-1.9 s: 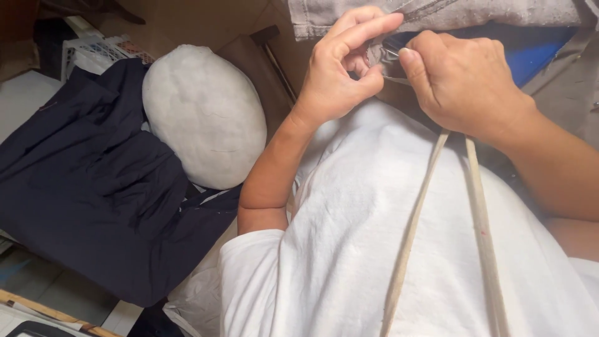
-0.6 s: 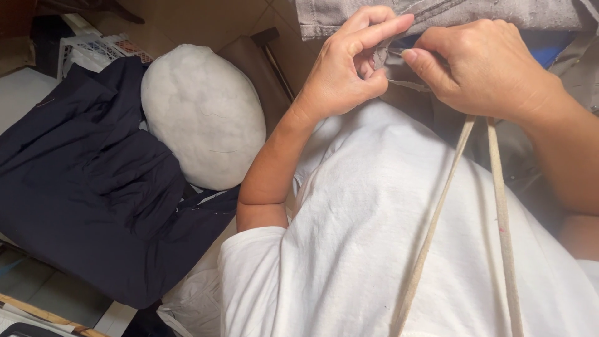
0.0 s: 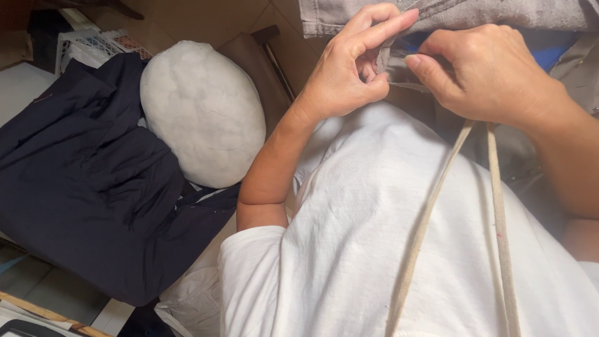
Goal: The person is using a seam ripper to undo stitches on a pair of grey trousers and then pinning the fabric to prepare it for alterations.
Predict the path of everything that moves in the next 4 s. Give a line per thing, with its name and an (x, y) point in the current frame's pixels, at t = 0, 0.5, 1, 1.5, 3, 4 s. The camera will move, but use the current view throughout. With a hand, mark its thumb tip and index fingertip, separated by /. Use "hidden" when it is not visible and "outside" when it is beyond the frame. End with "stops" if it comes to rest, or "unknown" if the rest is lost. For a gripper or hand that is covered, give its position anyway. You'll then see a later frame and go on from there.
left hand: (379, 76)/(417, 14) (377, 76)/(418, 14) (377, 81)/(420, 11) (377, 82)/(420, 8) (379, 85)/(422, 3) (380, 84)/(425, 3)
right hand: (414, 59)/(435, 68) (409, 53)/(438, 71) (411, 53)/(425, 76) (407, 52)/(428, 78) (408, 47)/(418, 76) (401, 49)/(425, 76)

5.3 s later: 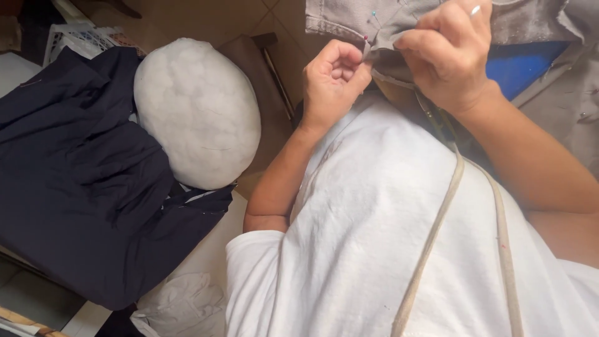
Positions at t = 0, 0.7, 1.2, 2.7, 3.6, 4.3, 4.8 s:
grey trousers: (402, 19) (400, 15) (394, 15) (402, 15) (443, 30) (476, 64) (487, 81)
left hand: (370, 63)/(361, 65) (366, 50)/(371, 61) (374, 55)/(372, 57) (366, 54)/(364, 62) (374, 48)/(372, 27) (369, 26)/(368, 19) (409, 47)/(430, 27)
right hand: (411, 31)/(401, 43) (400, 41)/(388, 37) (388, 39)/(372, 42) (375, 45)/(377, 51) (416, 79)/(402, 75) (423, 107)/(426, 93) (479, 110)/(505, 105)

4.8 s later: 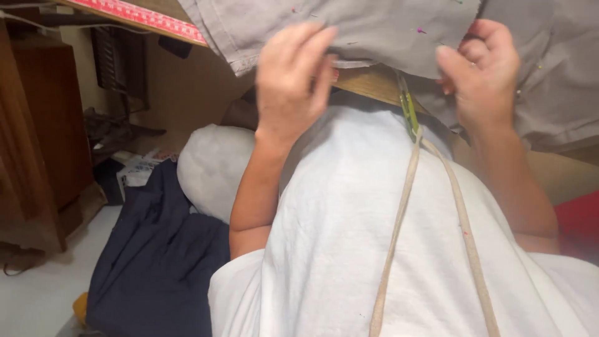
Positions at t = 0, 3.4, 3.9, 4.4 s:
grey trousers: (421, 33) (253, 18) (289, 29) (323, 40)
right hand: (440, 53)/(465, 32) (358, 58)/(354, 65) unknown

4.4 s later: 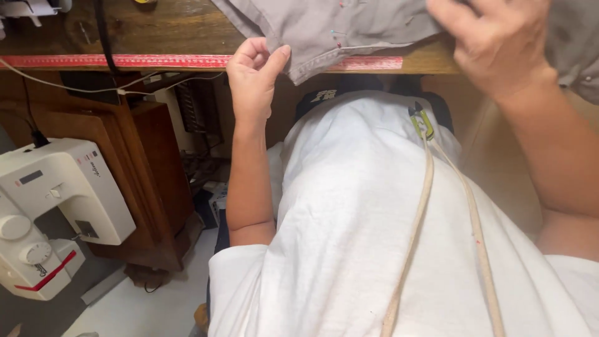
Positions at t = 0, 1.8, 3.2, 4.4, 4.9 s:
grey trousers: (384, 23) outside outside outside outside
left hand: (286, 48)/(277, 51) outside outside unknown
right hand: (472, 9)/outside outside outside (487, 24)/(524, 8) (551, 5)/outside

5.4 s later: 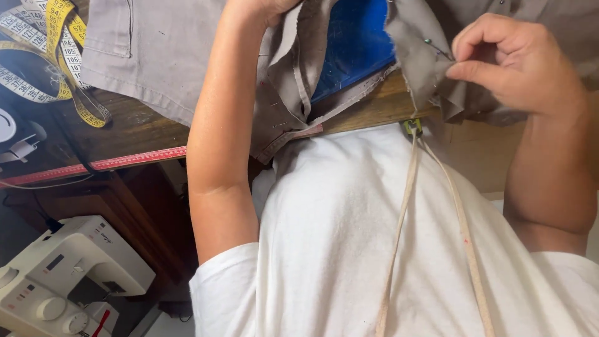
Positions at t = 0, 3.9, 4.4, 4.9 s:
grey trousers: (295, 61) (359, 48) (350, 24) (341, 15)
right hand: (447, 65)/(460, 58) outside outside outside

